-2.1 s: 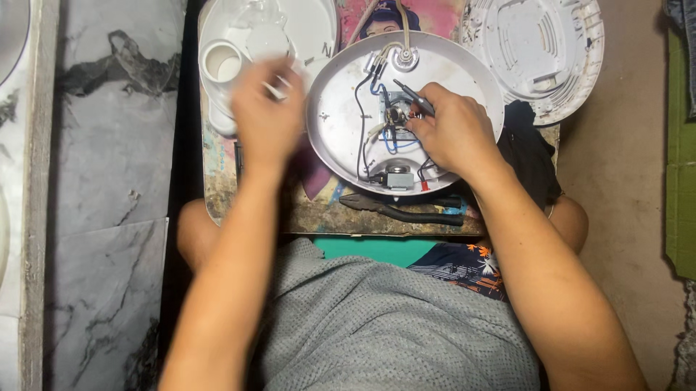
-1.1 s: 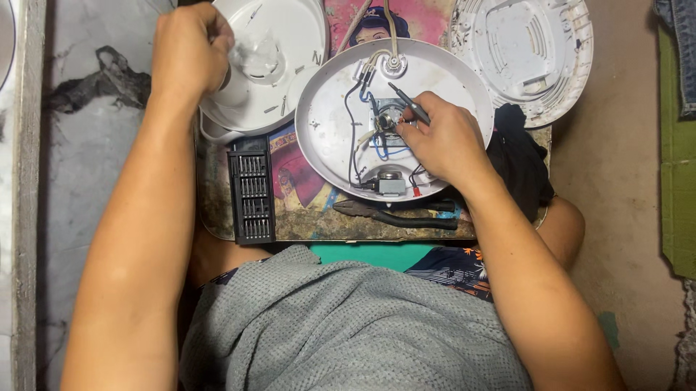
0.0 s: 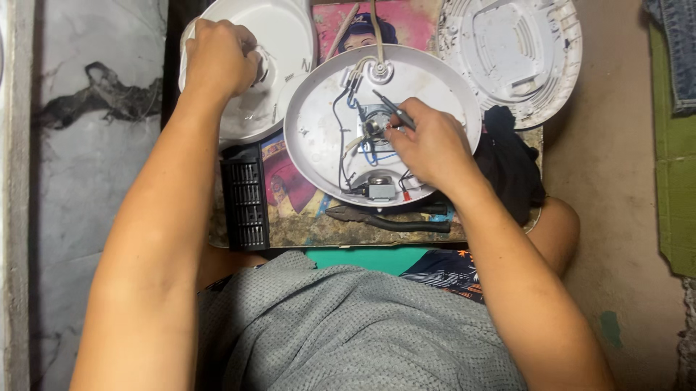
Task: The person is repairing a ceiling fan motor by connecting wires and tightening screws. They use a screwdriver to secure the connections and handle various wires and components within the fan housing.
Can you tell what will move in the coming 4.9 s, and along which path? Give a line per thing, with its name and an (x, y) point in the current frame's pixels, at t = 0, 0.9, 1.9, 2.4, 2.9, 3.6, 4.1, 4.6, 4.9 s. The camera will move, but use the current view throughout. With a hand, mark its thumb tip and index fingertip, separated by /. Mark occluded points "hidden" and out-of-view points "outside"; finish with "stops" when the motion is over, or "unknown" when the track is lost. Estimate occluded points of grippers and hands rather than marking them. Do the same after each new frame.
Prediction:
dark precision screwdriver: (397, 111) (416, 110) (379, 112) (382, 133) hidden hidden hidden (380, 124) (384, 115)
left hand: (255, 57)/(252, 45) (286, 91)/(284, 81) (346, 149)/(343, 139) (355, 139)/(345, 103) (350, 139)/(344, 117) (350, 138)/(344, 113) (347, 147)/(341, 100) (359, 154)/(356, 119) (358, 143)/(351, 109)
right hand: (387, 134)/(397, 122) (399, 129)/(404, 129) (381, 135)/(386, 118) (403, 131)/(404, 123) (404, 120)/(406, 113) (395, 124)/(394, 113) (389, 128)/(394, 121) (398, 126)/(415, 115) (406, 123)/(419, 110)

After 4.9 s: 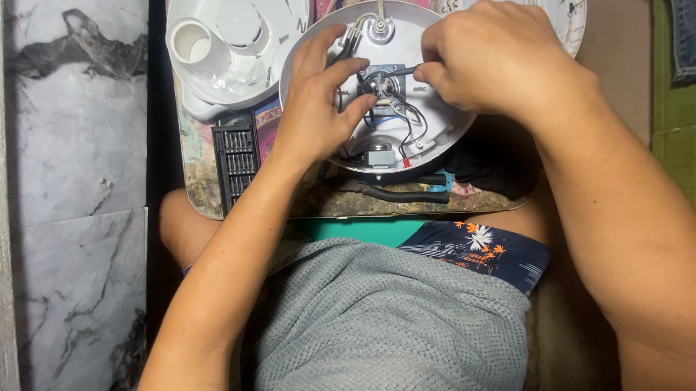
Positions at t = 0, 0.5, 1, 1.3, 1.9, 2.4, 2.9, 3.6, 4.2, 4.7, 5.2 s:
dark precision screwdriver: (402, 72) (403, 78) (457, 28) (476, 65) (483, 80) (391, 115) (410, 106) (399, 127) (398, 132) (401, 127) (397, 126)
white sleeved wire: hidden hidden hidden hidden hidden (358, 117) (361, 139) (369, 124) (382, 122) (353, 131) (363, 131)
left hand: (373, 102)/(368, 65) (370, 85)/(368, 78) (394, 98)/(387, 91) (409, 78)/(418, 75) (349, 75)/(346, 62) (345, 118)/(350, 100) (340, 153)/(355, 140) (373, 129)/(367, 125) (383, 122)/(375, 123) (339, 129)/(350, 128) (350, 143)/(352, 137)
right hand: (425, 79)/(438, 66) (415, 85)/(424, 76) (467, 50)/(467, 50) (485, 83)/(484, 84) (453, 100)/(472, 104) (389, 126)/(390, 115) (395, 114)/(399, 105) (400, 135)/(392, 124) (396, 133)/(393, 124) (396, 131)/(395, 118) (392, 128)/(387, 115)

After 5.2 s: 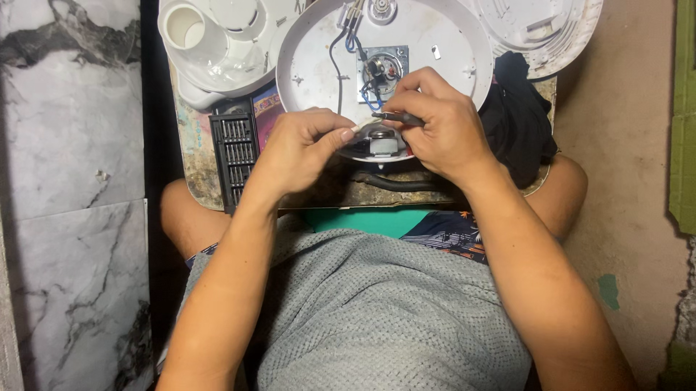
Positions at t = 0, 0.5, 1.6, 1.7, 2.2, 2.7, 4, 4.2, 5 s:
dark precision screwdriver: (399, 117) (411, 109) (417, 95) (417, 95) (414, 102) (413, 103) (431, 92) stops
white sleeved wire: (363, 123) (363, 121) (373, 114) (371, 117) (370, 116) (374, 118) (374, 109) (370, 113) (370, 113)
left hand: (349, 135)/(351, 129) (336, 135)/(340, 120) (346, 134)/(348, 135) (344, 137)/(347, 139) (376, 123)/(368, 109) (367, 124)/(358, 127) outside (314, 1)/outside (382, 116)/(378, 88)
right hand: (393, 120)/(388, 105) (399, 117)/(398, 104) (405, 110)/(402, 100) (405, 109)/(404, 101) (402, 111)/(401, 100) (402, 111)/(401, 97) (411, 102)/(412, 95) (410, 104)/(410, 95) (403, 101)/(406, 95)

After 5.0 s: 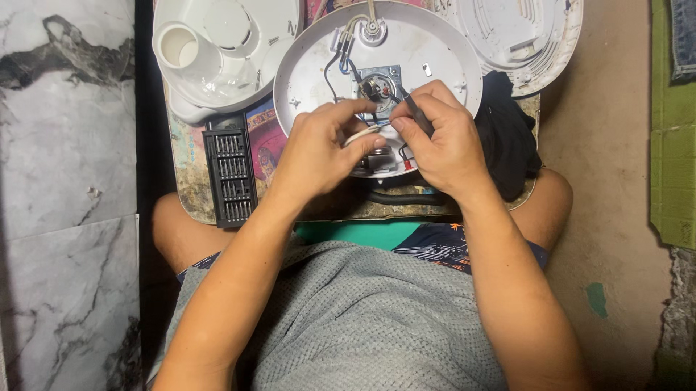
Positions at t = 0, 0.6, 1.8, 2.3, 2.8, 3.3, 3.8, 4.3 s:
dark precision screwdriver: (418, 113) (399, 115) (407, 111) (407, 121) (401, 114) (417, 113) (405, 133) (414, 125)
left hand: (375, 135)/(371, 108) (364, 130)/(361, 127) (369, 129)/(364, 121) (374, 132)/(368, 120) (370, 132)/(364, 124) (365, 134)/(366, 122) (376, 139)/(373, 125) (379, 140)/(375, 130)
right hand: (395, 121)/(397, 115) (385, 124)/(390, 109) (389, 121)/(393, 114) (391, 126)/(395, 114) (395, 121)/(401, 113) (399, 122)/(403, 115) (402, 138)/(395, 128) (395, 134)/(396, 125)

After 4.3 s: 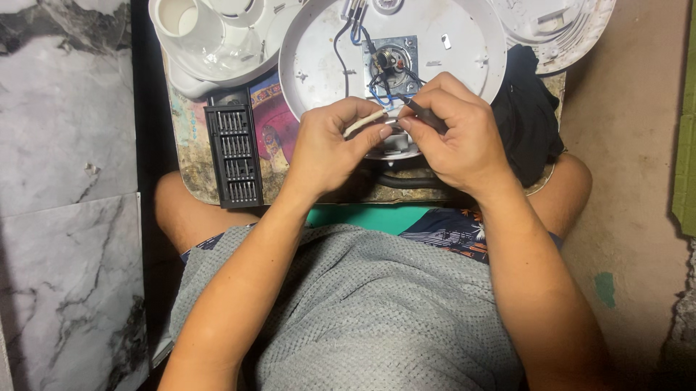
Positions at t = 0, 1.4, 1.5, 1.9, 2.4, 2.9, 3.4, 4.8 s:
dark precision screwdriver: (424, 113) (453, 98) (451, 97) (428, 98) (423, 101) (435, 104) (430, 103) (428, 114)
white sleeved wire: (364, 121) (363, 113) (363, 113) (377, 103) (379, 104) (384, 101) (391, 101) (395, 108)
right hand: (404, 123)/(406, 112) (427, 106)/(428, 86) (423, 106)/(424, 84) (408, 98)/(407, 88) (406, 100)/(405, 91) (410, 100)/(409, 93) (411, 102)/(410, 93) (413, 110)/(408, 101)

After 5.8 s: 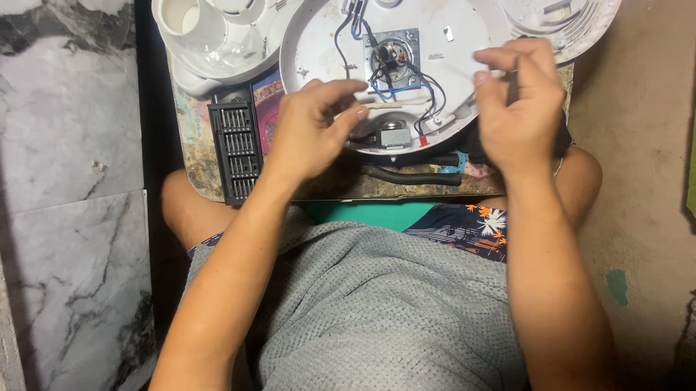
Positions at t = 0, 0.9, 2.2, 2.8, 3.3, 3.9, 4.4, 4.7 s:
dark precision screwdriver: (511, 83) (470, 76) (476, 28) (404, 63) (394, 76) (394, 77) (389, 81) (393, 84)
white sleeved wire: (391, 104) (376, 94) (370, 81) (370, 80) (373, 87) (377, 87) (381, 91) (384, 94)
left hand: (363, 110)/(363, 88) (347, 101)/(350, 97) (363, 87)/(364, 75) (363, 85)/(366, 78) (370, 90)/(365, 86) (371, 88)/(363, 89) (374, 92)/(367, 91) (375, 96)/(371, 98)
right hand: (474, 77)/(471, 66) (439, 87)/(441, 74) (449, 52)/(454, 33) (401, 87)/(405, 71) (402, 90)/(397, 79) (405, 91)/(405, 78) (400, 95)/(395, 83) (402, 96)/(398, 82)

